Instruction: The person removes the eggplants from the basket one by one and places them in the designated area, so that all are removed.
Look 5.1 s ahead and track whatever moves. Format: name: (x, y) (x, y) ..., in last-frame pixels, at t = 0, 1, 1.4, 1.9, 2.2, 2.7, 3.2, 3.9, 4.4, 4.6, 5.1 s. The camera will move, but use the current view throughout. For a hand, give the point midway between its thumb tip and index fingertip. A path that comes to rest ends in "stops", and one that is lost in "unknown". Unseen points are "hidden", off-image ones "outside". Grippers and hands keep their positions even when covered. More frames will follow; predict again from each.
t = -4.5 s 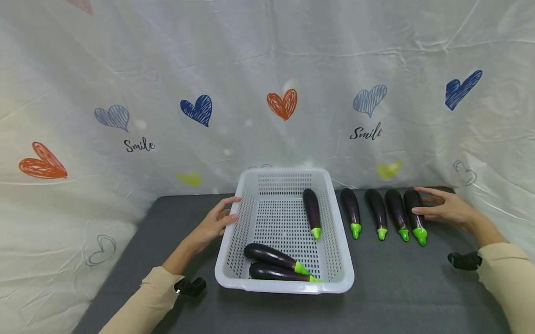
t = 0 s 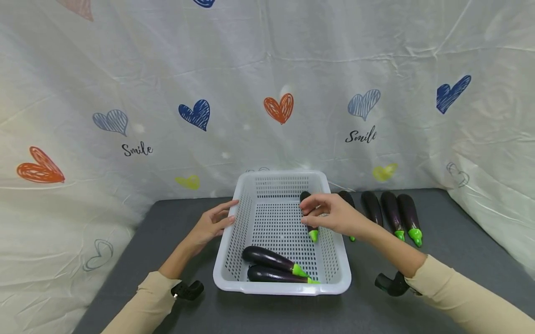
purple eggplant with green stem: (273, 260) (273, 260) (273, 260) (273, 260) (273, 259) (275, 259) (279, 255) (284, 247) (291, 240) (293, 237) (300, 230)
right hand: (300, 217) (275, 241) (268, 249) (261, 252) (259, 255) (260, 254) (266, 248) (275, 239) (284, 230) (286, 225) (295, 215)

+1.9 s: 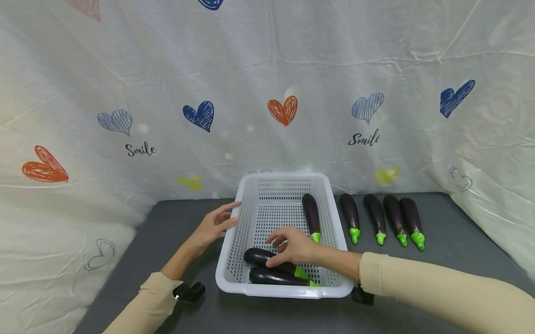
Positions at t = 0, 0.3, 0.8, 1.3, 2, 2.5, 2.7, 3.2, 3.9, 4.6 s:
purple eggplant with green stem: (275, 262) (275, 261) (277, 261) (282, 257) (287, 249) (294, 242) (296, 238) (303, 232) (318, 220) (345, 208)
right hand: (264, 254) (261, 257) (263, 255) (268, 250) (278, 241) (287, 231) (289, 227) (298, 217) (316, 202) (344, 185)

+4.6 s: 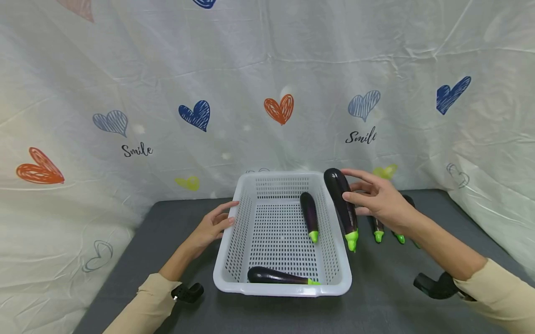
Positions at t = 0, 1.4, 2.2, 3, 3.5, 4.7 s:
purple eggplant with green stem: (342, 206) (378, 224) (396, 226) (426, 220) (430, 216) (426, 223)
right hand: (341, 183) (376, 195) (396, 203) (424, 199) (426, 196) (427, 209)

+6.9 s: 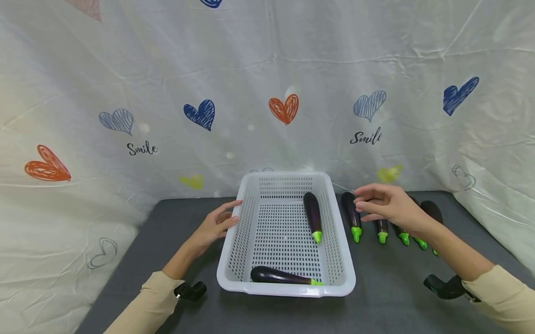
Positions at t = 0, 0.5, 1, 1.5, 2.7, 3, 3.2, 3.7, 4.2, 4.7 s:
right hand: (356, 201) (337, 208) (325, 217) (312, 225) (280, 256) (276, 261) (273, 265) (267, 269) (266, 272) (267, 276)

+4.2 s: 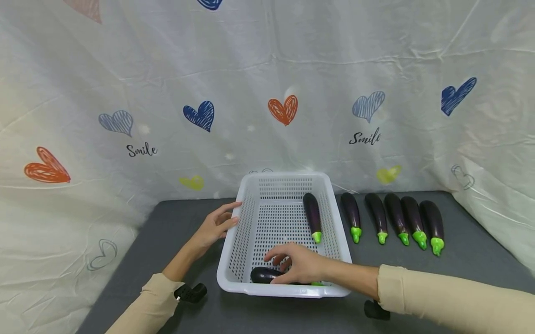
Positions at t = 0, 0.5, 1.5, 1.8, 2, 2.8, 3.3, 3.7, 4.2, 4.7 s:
purple eggplant with green stem: (282, 277) (282, 276) (285, 265) (287, 261) (288, 258) (301, 245) (312, 234) (323, 224) (339, 222) (357, 224)
right hand: (266, 273) (267, 276) (270, 257) (272, 252) (274, 248) (289, 232) (304, 220) (314, 209) (332, 208) (350, 207)

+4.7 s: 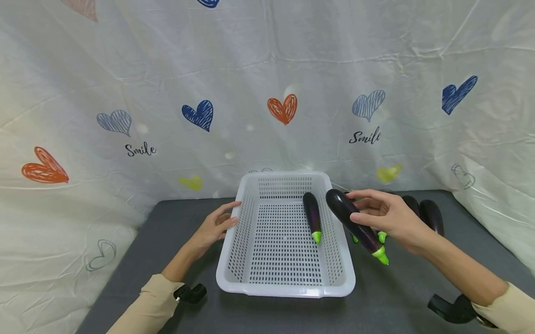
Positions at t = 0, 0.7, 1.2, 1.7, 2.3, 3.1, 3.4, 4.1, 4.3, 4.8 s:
purple eggplant with green stem: (356, 224) (380, 230) (390, 230) (397, 233) (403, 239) (442, 241) (459, 241) (466, 235) (464, 233) (462, 231)
right hand: (350, 207) (376, 210) (389, 207) (396, 208) (402, 213) (439, 215) (453, 213) (460, 208) (459, 206) (456, 206)

